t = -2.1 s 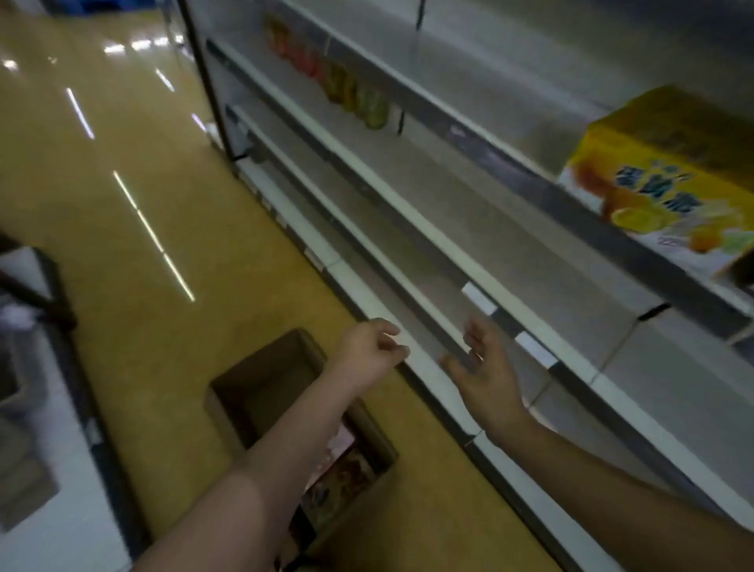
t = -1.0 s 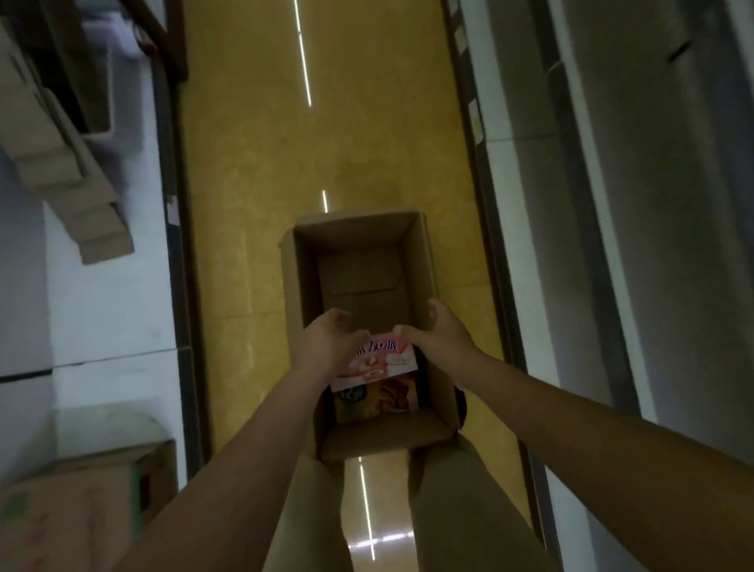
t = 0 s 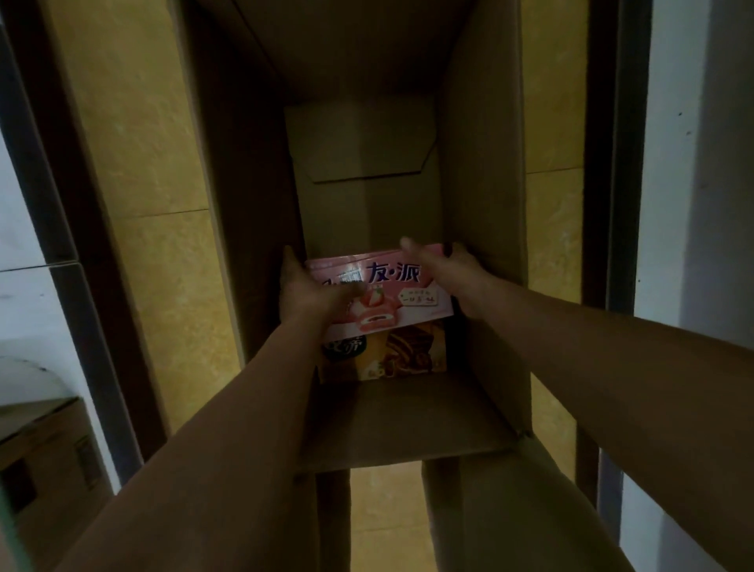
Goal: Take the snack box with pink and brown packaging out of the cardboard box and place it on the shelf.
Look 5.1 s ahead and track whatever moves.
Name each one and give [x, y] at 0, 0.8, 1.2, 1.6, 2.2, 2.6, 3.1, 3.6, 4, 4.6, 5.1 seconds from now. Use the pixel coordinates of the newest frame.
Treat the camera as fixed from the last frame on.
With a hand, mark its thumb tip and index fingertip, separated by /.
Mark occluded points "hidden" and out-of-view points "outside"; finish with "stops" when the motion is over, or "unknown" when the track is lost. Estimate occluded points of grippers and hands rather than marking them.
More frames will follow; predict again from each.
left hand: [366, 287]/[284, 249] [323, 240]/[344, 253] [324, 251]/[346, 271] [307, 224]/[331, 252] unknown
right hand: [401, 242]/[434, 250] [433, 216]/[416, 252] [439, 224]/[422, 259] [471, 186]/[435, 240] unknown

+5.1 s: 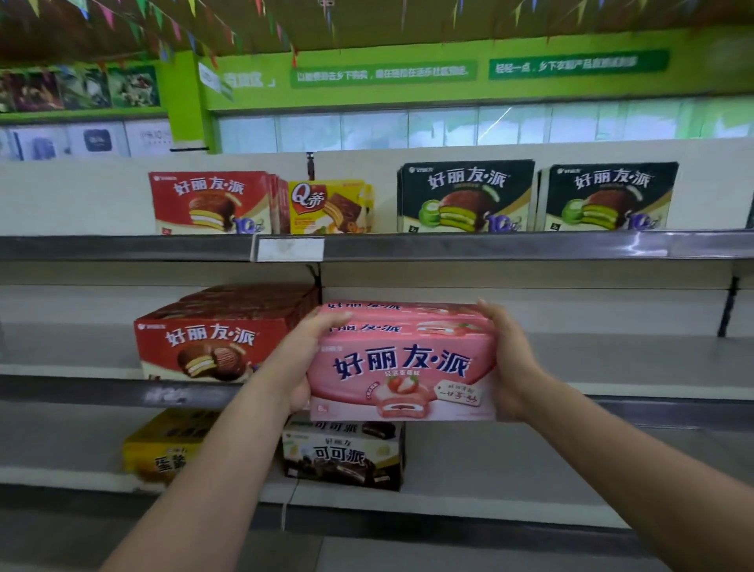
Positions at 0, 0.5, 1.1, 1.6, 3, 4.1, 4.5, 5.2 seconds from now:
stack of pink strawberry pie boxes: [403, 362] [414, 344] [406, 325] [408, 324] hidden hidden hidden hidden
left hand: [354, 319]/[354, 321] [376, 298]/[383, 312] [365, 285]/[381, 299] [363, 287]/[369, 299] outside outside outside outside
right hand: [473, 301]/[444, 322] [473, 294]/[451, 311] [457, 287]/[428, 297] [463, 285]/[433, 295] outside/[46, 529] outside outside outside

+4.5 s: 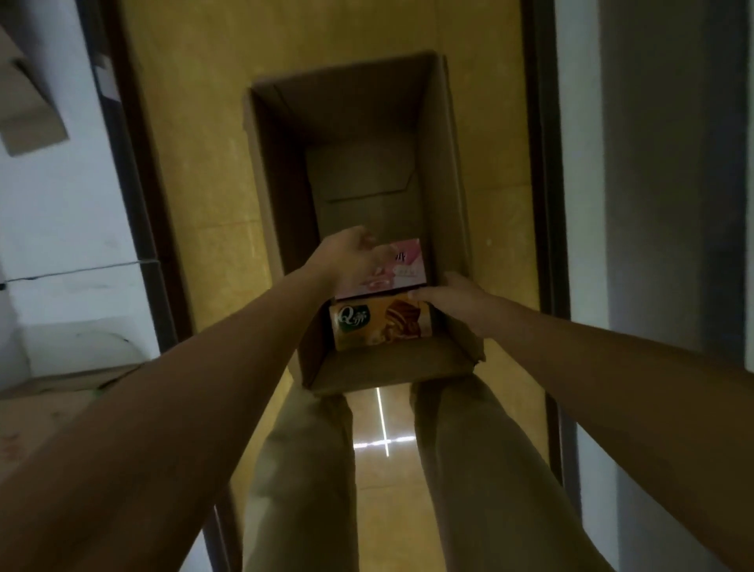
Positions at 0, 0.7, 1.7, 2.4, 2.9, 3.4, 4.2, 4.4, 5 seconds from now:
single pink strawberry pie box: [386, 268] [380, 267] [377, 275] [375, 267] [374, 249] [373, 182] hidden hidden hidden
stack of orange-brown Q cake boxes: [381, 321] [381, 321] [367, 320] [363, 318] [366, 306] [374, 279] hidden hidden hidden
left hand: [398, 244]/[377, 237] [378, 271]/[365, 249] [364, 276]/[358, 255] [362, 267]/[359, 249] [362, 256]/[358, 232] [349, 188]/[350, 146] unknown
right hand: [409, 294]/[415, 281] [404, 272]/[402, 289] [382, 308]/[394, 304] [379, 314]/[395, 301] [386, 301]/[417, 278] [408, 284]/[437, 248] unknown

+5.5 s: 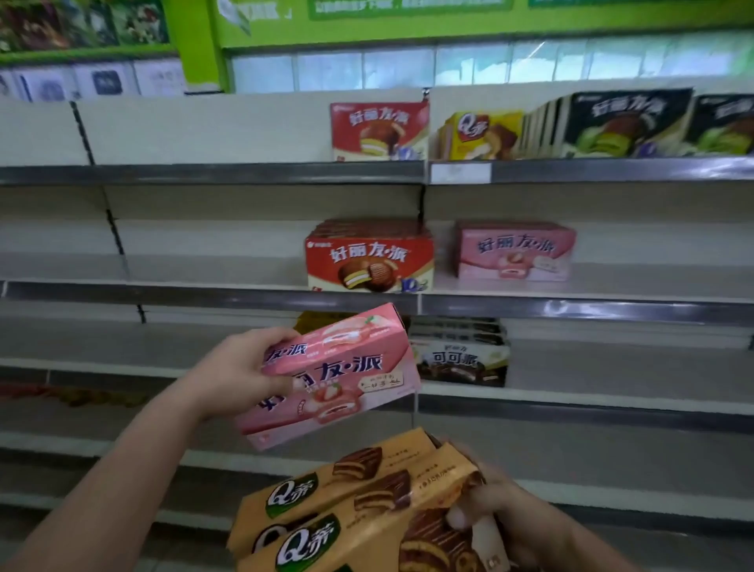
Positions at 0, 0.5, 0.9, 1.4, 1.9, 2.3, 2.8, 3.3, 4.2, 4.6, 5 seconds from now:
single pink strawberry pie box: [330, 377] [496, 299] [545, 272] [552, 263] [527, 258] [515, 267] stops
stack of orange-brown Q cake boxes: [371, 519] [587, 444] [745, 371] outside [708, 276] [707, 274] [725, 257] [701, 258] [691, 261] [663, 256] [641, 247]
left hand: [299, 387]/[311, 342] [482, 300]/[481, 259] [540, 272]/[528, 230] [556, 257]/[547, 221] [531, 249]/[526, 219] [517, 250]/[515, 226] [510, 248]/[510, 225] [680, 209]/[630, 204] [616, 224]/[619, 240] [600, 225]/[601, 240] [586, 216]/[596, 233]
right hand: [443, 513]/[412, 445] [693, 439]/[616, 391] outside outside outside/[745, 246] outside/[748, 249] outside [753, 248]/[733, 237] outside/[716, 250] [739, 217]/[688, 239] [701, 215]/[660, 230]

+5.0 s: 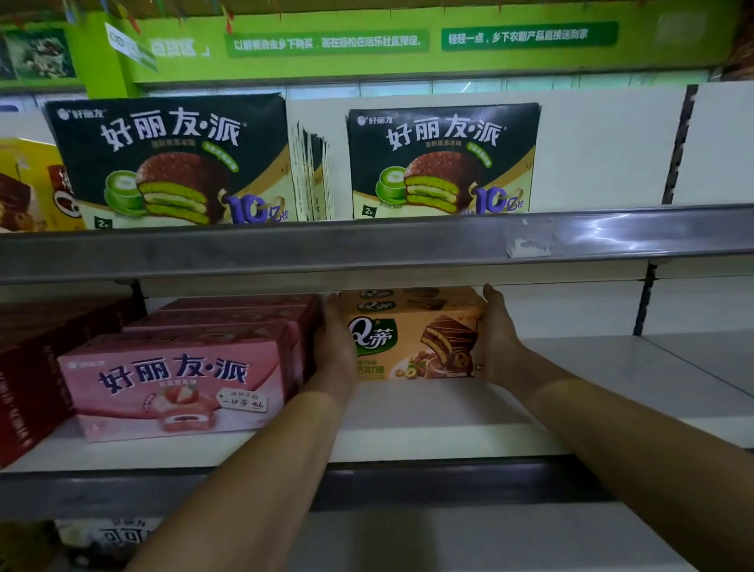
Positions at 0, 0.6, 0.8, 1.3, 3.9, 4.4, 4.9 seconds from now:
stack of pink strawberry pie boxes: [230, 316] [230, 316] [230, 316] [230, 316] [240, 310] [228, 310] [213, 309]
single pink strawberry pie box: [177, 386] [177, 386] [177, 386] [177, 386] [237, 374] [224, 374] [209, 375]
right hand: [486, 286]/[446, 305] [491, 284]/[444, 310] [488, 283]/[445, 310] [488, 276]/[463, 299] [284, 285]/[290, 295] unknown

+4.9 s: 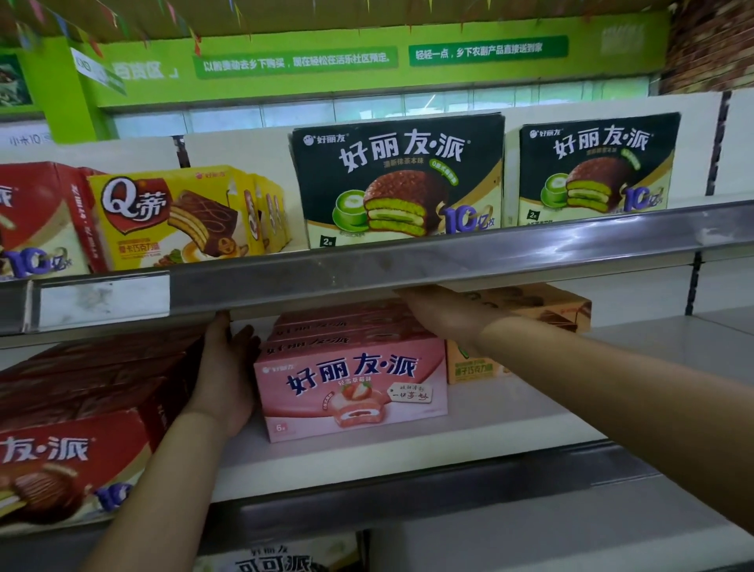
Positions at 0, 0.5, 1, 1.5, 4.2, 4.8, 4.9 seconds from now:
left hand: [239, 313]/[255, 313] [241, 337]/[296, 349] [229, 344]/[289, 358] [4, 415]/[76, 355] outside/[8, 376] outside outside/[11, 406]
right hand: [384, 273]/[387, 277] [414, 309]/[420, 299] [413, 318]/[410, 305] [251, 367]/[281, 324] [224, 316]/[195, 340] [196, 373]/[180, 375] [199, 369]/[176, 379]

